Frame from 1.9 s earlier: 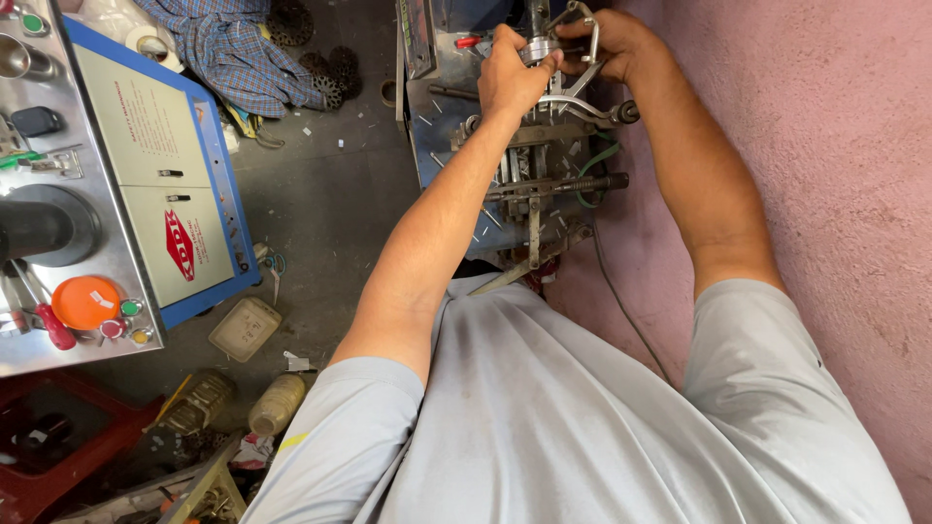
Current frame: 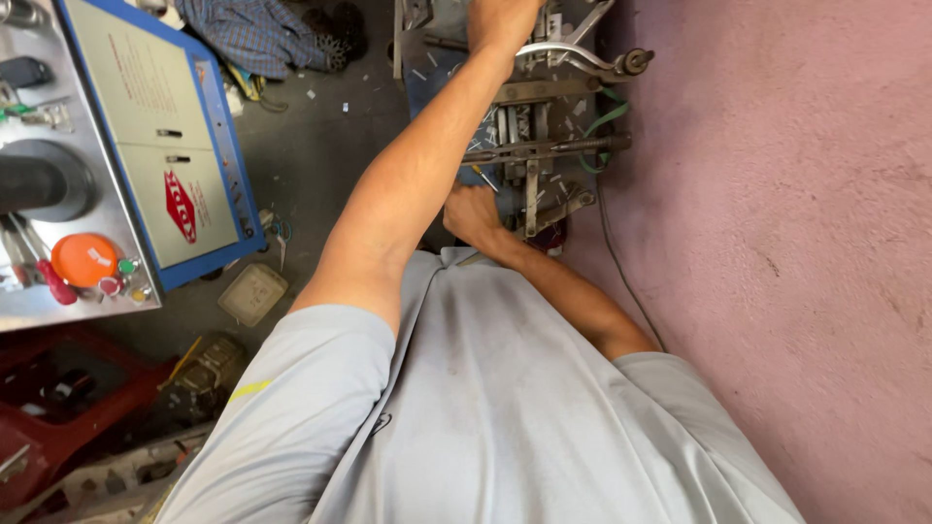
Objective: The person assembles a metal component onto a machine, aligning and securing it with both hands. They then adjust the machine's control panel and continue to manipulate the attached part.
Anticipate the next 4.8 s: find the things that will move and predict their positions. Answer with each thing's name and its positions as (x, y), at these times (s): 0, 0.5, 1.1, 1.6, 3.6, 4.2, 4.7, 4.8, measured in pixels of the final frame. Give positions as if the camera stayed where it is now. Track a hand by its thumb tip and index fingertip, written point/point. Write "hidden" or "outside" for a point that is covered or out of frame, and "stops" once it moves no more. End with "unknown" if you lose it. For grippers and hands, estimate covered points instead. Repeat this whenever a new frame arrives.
copper-wound stator: hidden hidden hidden hidden hidden (471, 233) (529, 169) (535, 163)
small hex key: hidden (559, 116) outside outside hidden hidden hidden hidden
right hand: (448, 200)/(445, 193) (574, 136)/(575, 107) outside outside (283, 394)/(251, 406) (497, 257)/(478, 215) (556, 172)/(546, 158) (561, 163)/(551, 151)

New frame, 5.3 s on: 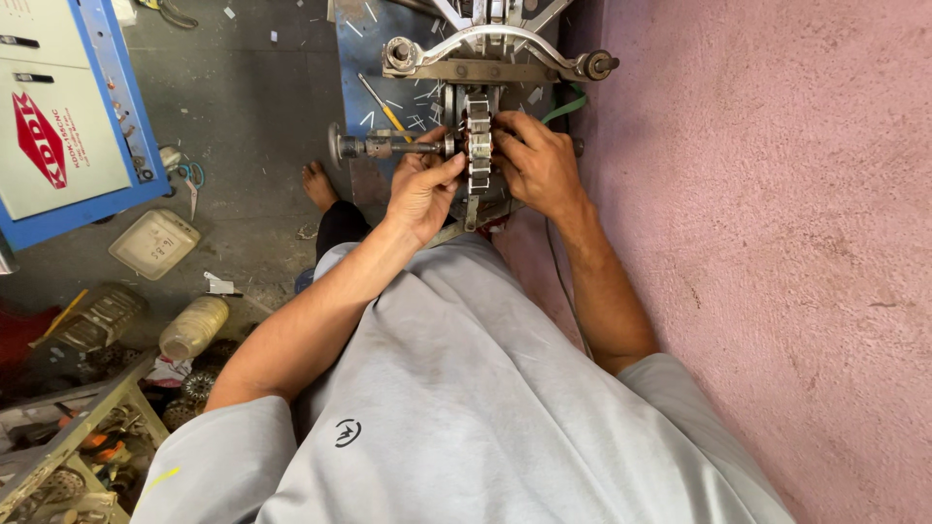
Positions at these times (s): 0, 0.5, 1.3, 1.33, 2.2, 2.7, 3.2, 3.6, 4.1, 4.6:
copper-wound stator: (478, 144) (484, 149) (507, 142) (508, 142) (508, 142) (496, 145) (503, 146) (503, 148) (505, 141) (506, 136)
steel spindle with round knob: (376, 144) (376, 144) (376, 144) (376, 144) (376, 144) (376, 144) (385, 145) (389, 143) (406, 136) (406, 136)
left hand: (460, 158)/(448, 126) (470, 163)/(451, 136) (496, 157)/(484, 113) (496, 157)/(484, 113) (497, 155)/(489, 114) (416, 169)/(422, 169) (346, 156)/(344, 140) (349, 182)/(337, 132) (451, 181)/(462, 157) (457, 181)/(463, 151)
right hand: (494, 155)/(493, 132) (502, 156)/(496, 135) (534, 154)/(521, 131) (534, 154)/(521, 130) (533, 157)/(524, 138) (503, 211)/(519, 98) (488, 206)/(526, 117) (482, 202)/(529, 121) (485, 153)/(524, 125) (488, 140)/(520, 124)

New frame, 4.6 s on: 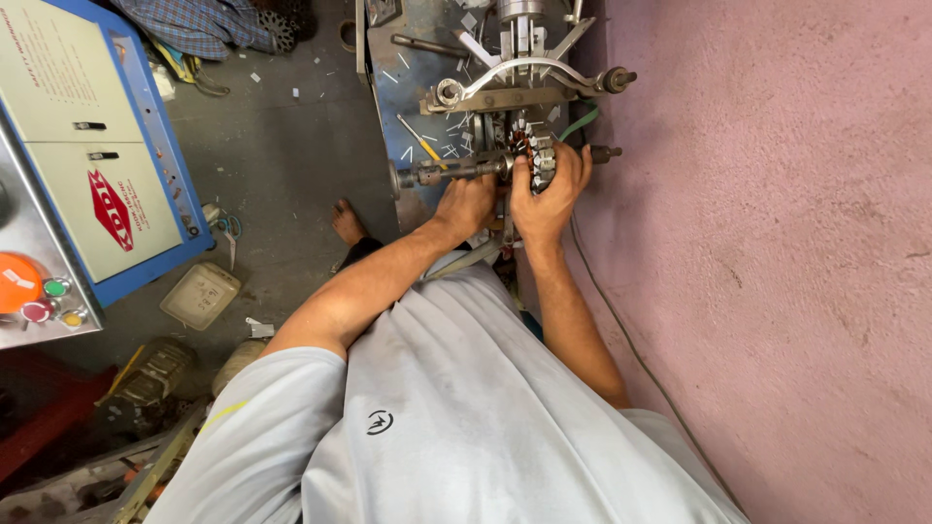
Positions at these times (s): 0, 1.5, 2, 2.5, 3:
copper-wound stator: (534, 154) (529, 121) (530, 120) (529, 147) (524, 138)
steel spindle with round knob: (433, 173) (433, 173) (433, 173) (429, 170) (439, 144)
left hand: (487, 200)/(490, 173) (398, 70)/(385, 67) (445, 54)/(446, 23) (400, 110)/(403, 134) (404, 82)/(376, 48)
right hand: (519, 160)/(547, 142) (525, 127)/(541, 115) (521, 122)/(541, 110) (578, 117)/(578, 112) (588, 111)/(583, 104)

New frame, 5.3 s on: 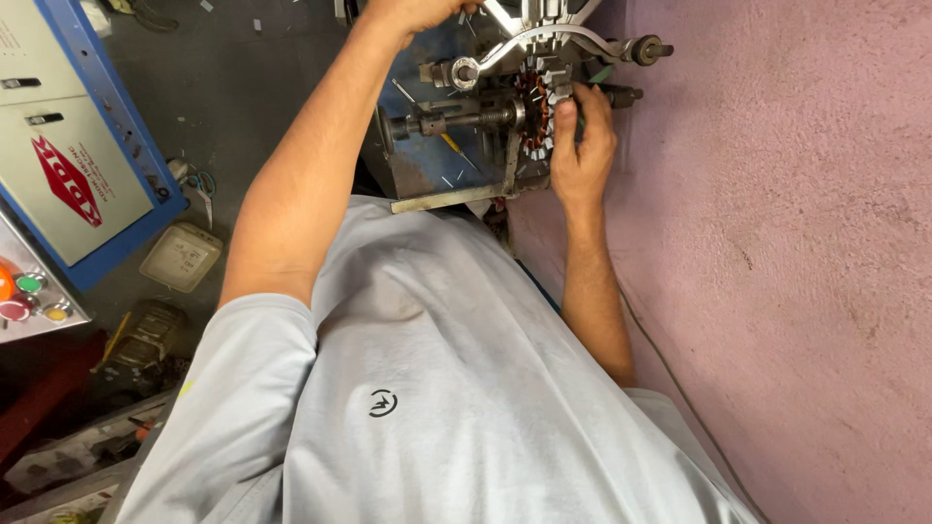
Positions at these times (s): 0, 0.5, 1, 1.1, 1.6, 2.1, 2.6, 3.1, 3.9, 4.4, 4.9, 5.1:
copper-wound stator: (542, 111) (546, 91) (546, 75) (546, 79) (545, 79) (537, 109) (550, 89) (547, 84) (544, 103) stops
dark metal rod wrench: outside outside outside outside outside outside outside outside outside outside (429, 64) (418, 72)
flat metal lever: (447, 198) (447, 198) (447, 198) (447, 198) (460, 177) (455, 182) (464, 181) (461, 187) (441, 182) stops
right hand: (564, 104)/(570, 81) (541, 103)/(562, 80) (539, 87)/(558, 71) (540, 87)/(561, 69) (529, 90)/(584, 53) (498, 130)/(539, 113) (539, 142)/(565, 94) (564, 98)/(558, 70) (496, 118)/(507, 124) (466, 133)/(486, 130) (419, 110)/(422, 105) (388, 85)/(390, 85)

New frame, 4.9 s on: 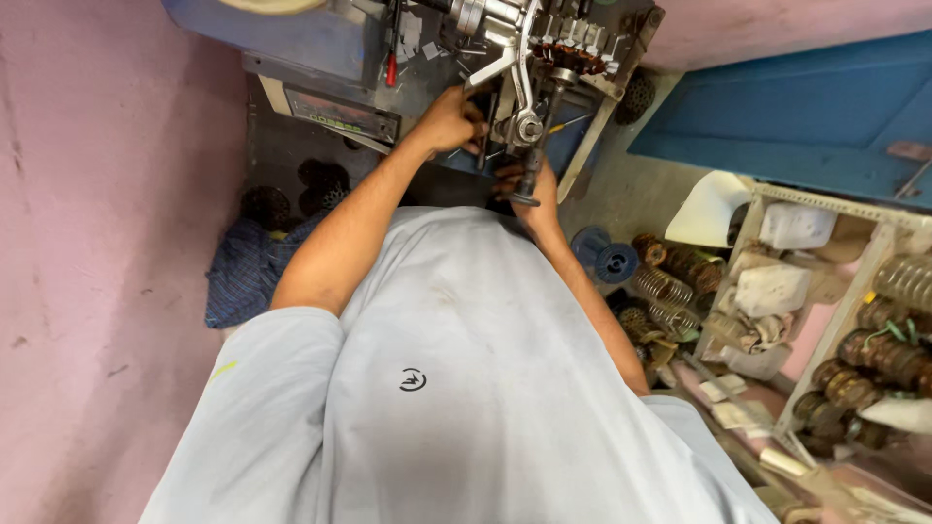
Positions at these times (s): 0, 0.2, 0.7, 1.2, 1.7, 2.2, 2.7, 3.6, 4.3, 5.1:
dark metal rod wrench: (486, 131) (487, 141) hidden hidden hidden hidden (483, 125) (489, 96) (484, 93) (483, 90)
left hand: (484, 132)/(486, 89) (484, 128)/(498, 92) (486, 93)/(498, 84) (496, 97)/(500, 95) (493, 93)/(502, 89) (493, 104)/(501, 94) (475, 105)/(478, 89) (518, 106)/(490, 69) (512, 103)/(491, 68) (502, 104)/(488, 87)
right hand: (518, 159)/(513, 153) (487, 171)/(485, 168) (496, 159)/(490, 157) (482, 149)/(483, 153) (482, 156)/(484, 155) (482, 178)/(492, 171) outside (569, 29)/(563, 3) (563, 13)/outside (592, 82)/(615, 43)

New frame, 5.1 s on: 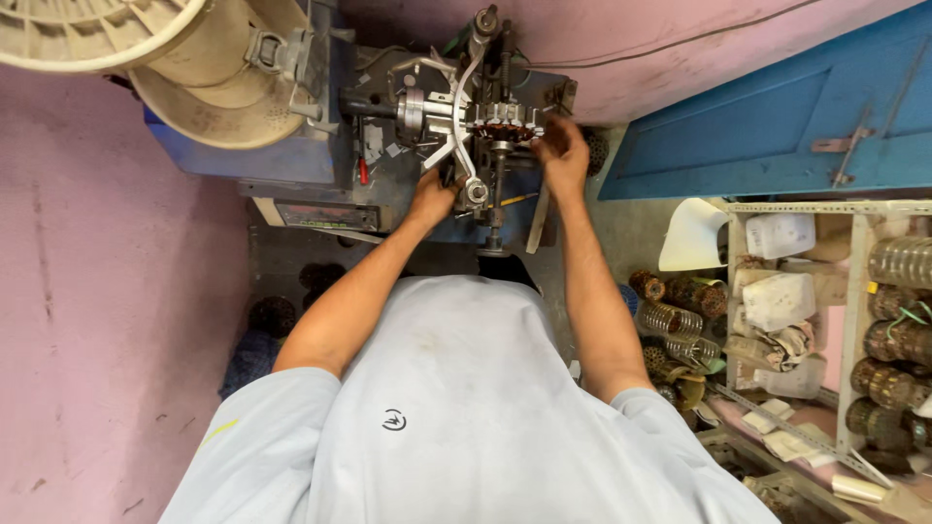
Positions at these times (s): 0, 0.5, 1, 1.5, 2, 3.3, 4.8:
dark metal rod wrench: (444, 172) (441, 175) (440, 176) (444, 174) (423, 191) hidden hidden
left hand: (463, 180)/(449, 169) (460, 185)/(447, 155) (465, 183)/(451, 167) (470, 181)/(456, 165) (440, 187)/(432, 186) (541, 249)/(525, 220) (522, 257)/(507, 235)
right hand: (533, 148)/(543, 115) (506, 91)/(507, 45) (476, 76)/(485, 52) (476, 75)/(482, 52) (510, 87)/(512, 60) (517, 165)/(522, 153) (500, 158)/(507, 156)

